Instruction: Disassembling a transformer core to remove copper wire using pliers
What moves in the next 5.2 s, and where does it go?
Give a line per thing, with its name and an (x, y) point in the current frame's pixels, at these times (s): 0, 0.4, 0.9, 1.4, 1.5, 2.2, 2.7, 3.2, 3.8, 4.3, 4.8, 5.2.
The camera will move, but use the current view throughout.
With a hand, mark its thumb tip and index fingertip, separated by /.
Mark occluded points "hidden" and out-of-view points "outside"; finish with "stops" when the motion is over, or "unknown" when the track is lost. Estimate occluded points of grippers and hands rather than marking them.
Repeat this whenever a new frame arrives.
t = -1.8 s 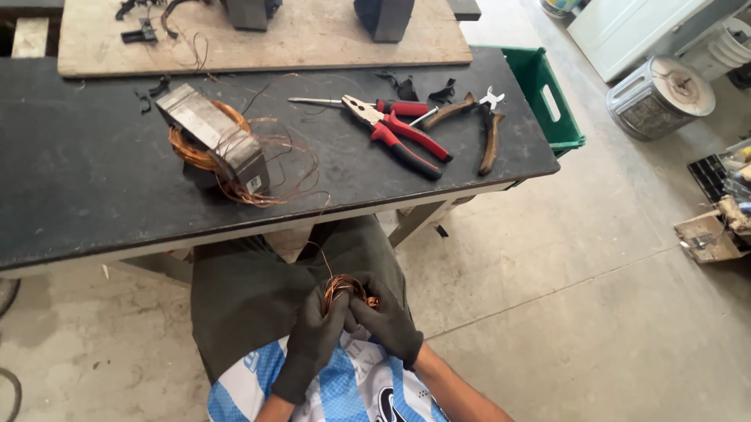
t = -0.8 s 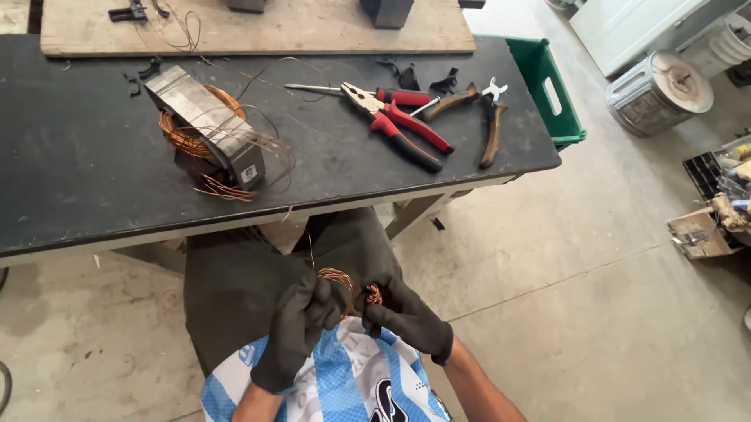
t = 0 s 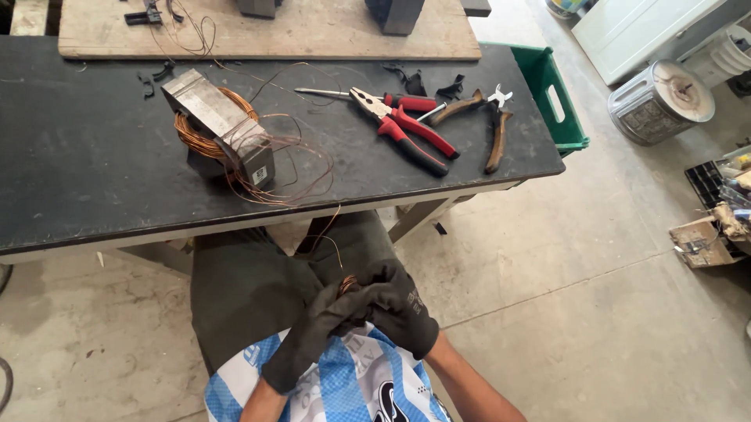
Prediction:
small bundle of copper wire: (350, 285) (349, 298) (349, 280) (351, 269) (352, 266) (360, 280) (345, 280) (351, 288) (353, 288) (355, 289) (365, 254) (388, 305)
left hand: (359, 293)/(371, 279) (348, 293)/(359, 310) (343, 282)/(322, 262) (349, 294)/(349, 273) (331, 296)/(337, 282) (331, 292)/(327, 277) (349, 293)/(337, 270) (351, 300)/(352, 279) (352, 316)/(340, 289) (362, 304)/(340, 278) (361, 306)/(348, 273) (353, 286)/(362, 278)
right hand: (360, 305)/(350, 302) (388, 266)/(356, 255) (351, 269)/(335, 273) (354, 260)/(351, 262) (358, 245)/(361, 280) (372, 243)/(368, 273) (348, 269)/(323, 264) (353, 265)/(350, 273) (373, 235)/(372, 270) (379, 227)/(382, 265) (365, 261)/(352, 253) (409, 310)/(390, 301)

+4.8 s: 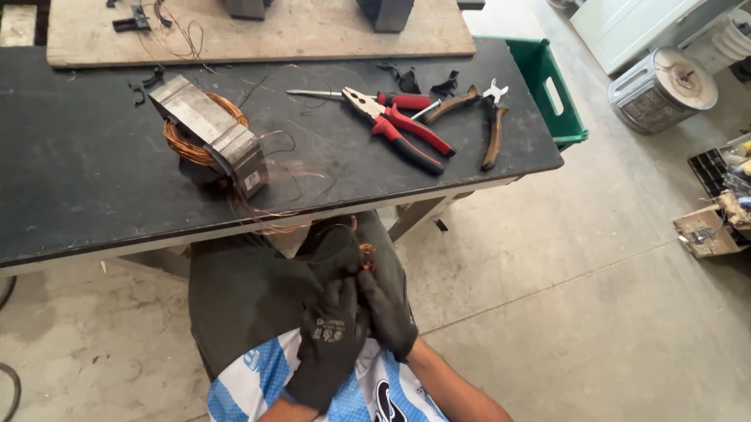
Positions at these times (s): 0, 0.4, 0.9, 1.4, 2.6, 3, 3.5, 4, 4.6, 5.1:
small bundle of copper wire: (366, 259) (390, 311) (409, 299) (417, 312) (381, 246) (368, 247) (311, 268) (313, 276) (301, 273) (306, 283)
left hand: (363, 310)/(350, 277) (355, 292)/(363, 283) (344, 343)/(358, 330) (297, 242)/(280, 208) (356, 286)/(347, 256) (370, 295)/(345, 252) (312, 286)/(322, 258) (329, 277)/(324, 266) (302, 256)/(302, 252) (318, 271)/(317, 229)
right hand: (366, 267)/(353, 259) (411, 315)/(392, 306) (424, 311)/(411, 301) (424, 320)/(410, 311) (379, 250)/(356, 234) (375, 245)/(348, 251) (386, 274)/(384, 251) (351, 250)/(319, 251) (325, 303)/(310, 309) (323, 310)/(330, 331)

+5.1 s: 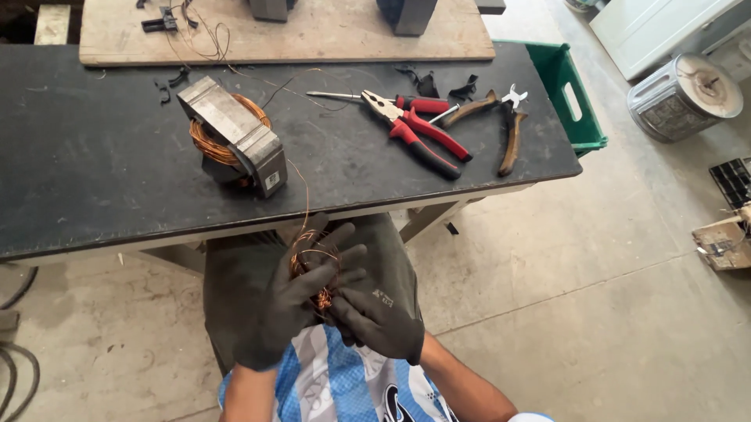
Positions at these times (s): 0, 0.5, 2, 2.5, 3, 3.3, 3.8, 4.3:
small bundle of copper wire: (317, 277) (326, 257) (330, 278) (332, 267) (335, 257) (340, 243) (348, 220) (338, 239)
left hand: (329, 265)/(330, 224) (350, 253)/(346, 265) (341, 284)/(343, 274) (338, 269)/(333, 271) (329, 290)/(323, 276) (331, 299)/(331, 274) (336, 291)/(335, 275) (324, 296)/(320, 289)
right hand: (333, 304)/(339, 326) (348, 301)/(343, 317) (339, 221)/(334, 248) (348, 184)/(354, 236) (346, 194)/(332, 229) (351, 190)/(358, 239) (362, 190)/(344, 235) (334, 239)/(311, 243)

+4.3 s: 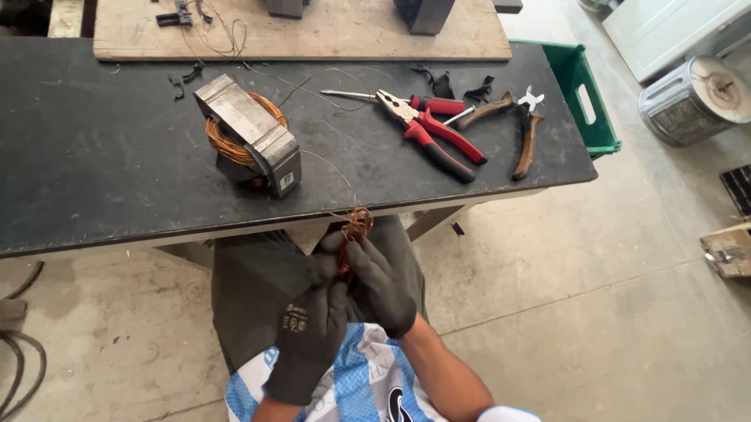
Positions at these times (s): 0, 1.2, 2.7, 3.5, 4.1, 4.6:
small bundle of copper wire: (353, 239) (336, 256) (410, 266) (424, 218) (404, 206) (400, 195)
left hand: (337, 296)/(333, 288) (310, 196)/(343, 237) (421, 273)/(440, 272) (430, 247)/(421, 214) (412, 213)/(410, 227) (403, 222)/(396, 206)
right hand: (352, 240)/(328, 244) (347, 279)/(349, 273) (408, 287)/(420, 308) (407, 234)/(436, 220) (420, 219)/(408, 229) (405, 231)/(409, 203)

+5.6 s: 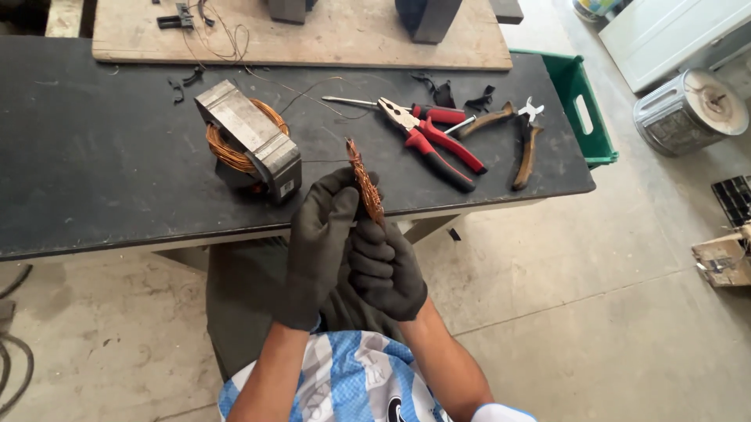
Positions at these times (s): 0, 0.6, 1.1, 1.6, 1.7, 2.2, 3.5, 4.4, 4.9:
small bundle of copper wire: (365, 184) (334, 155) (336, 163) (327, 136) (324, 132) (343, 141) (320, 150) (450, 170) (501, 338)
left hand: (363, 186)/(364, 173) (340, 167)/(329, 142) (343, 218)/(357, 195) (227, 205)/(235, 191) (219, 205)/(227, 191) (210, 195)/(216, 178) (206, 183)/(190, 158) (248, 209)/(251, 199) (409, 355)/(406, 338)
right hand: (376, 216)/(384, 240) (339, 217)/(361, 174) (369, 174)/(347, 174) (339, 135)/(334, 133) (336, 123)/(332, 128) (351, 124)/(350, 140) (323, 137)/(321, 153) (478, 165)/(461, 161) (515, 314)/(486, 312)

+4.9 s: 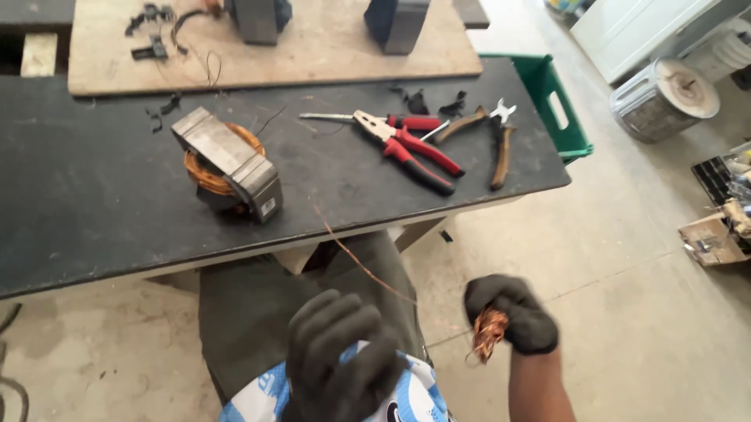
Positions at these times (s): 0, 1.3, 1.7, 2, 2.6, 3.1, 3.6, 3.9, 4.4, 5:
small bundle of copper wire: (489, 332) (383, 315) (382, 228) (369, 232) (361, 212) (341, 148) (321, 195) (332, 187) (309, 150) (302, 157)
left hand: (393, 353)/(391, 337) (372, 298)/(375, 290) (379, 255)/(378, 245) (352, 206)/(349, 196) (338, 184)/(330, 186) (348, 211)/(348, 196) (250, 246)/(259, 232) (206, 237)/(212, 225) (164, 237)/(173, 219) (199, 214)/(196, 198)
right hand: (500, 307)/(473, 308) (416, 294)/(404, 293) (416, 221)/(395, 227) (392, 224)/(385, 215) (371, 187)/(403, 203) (363, 159)/(364, 145) (336, 171)/(332, 188) (367, 159)/(345, 161) (326, 145)/(317, 136) (303, 140)/(310, 156)

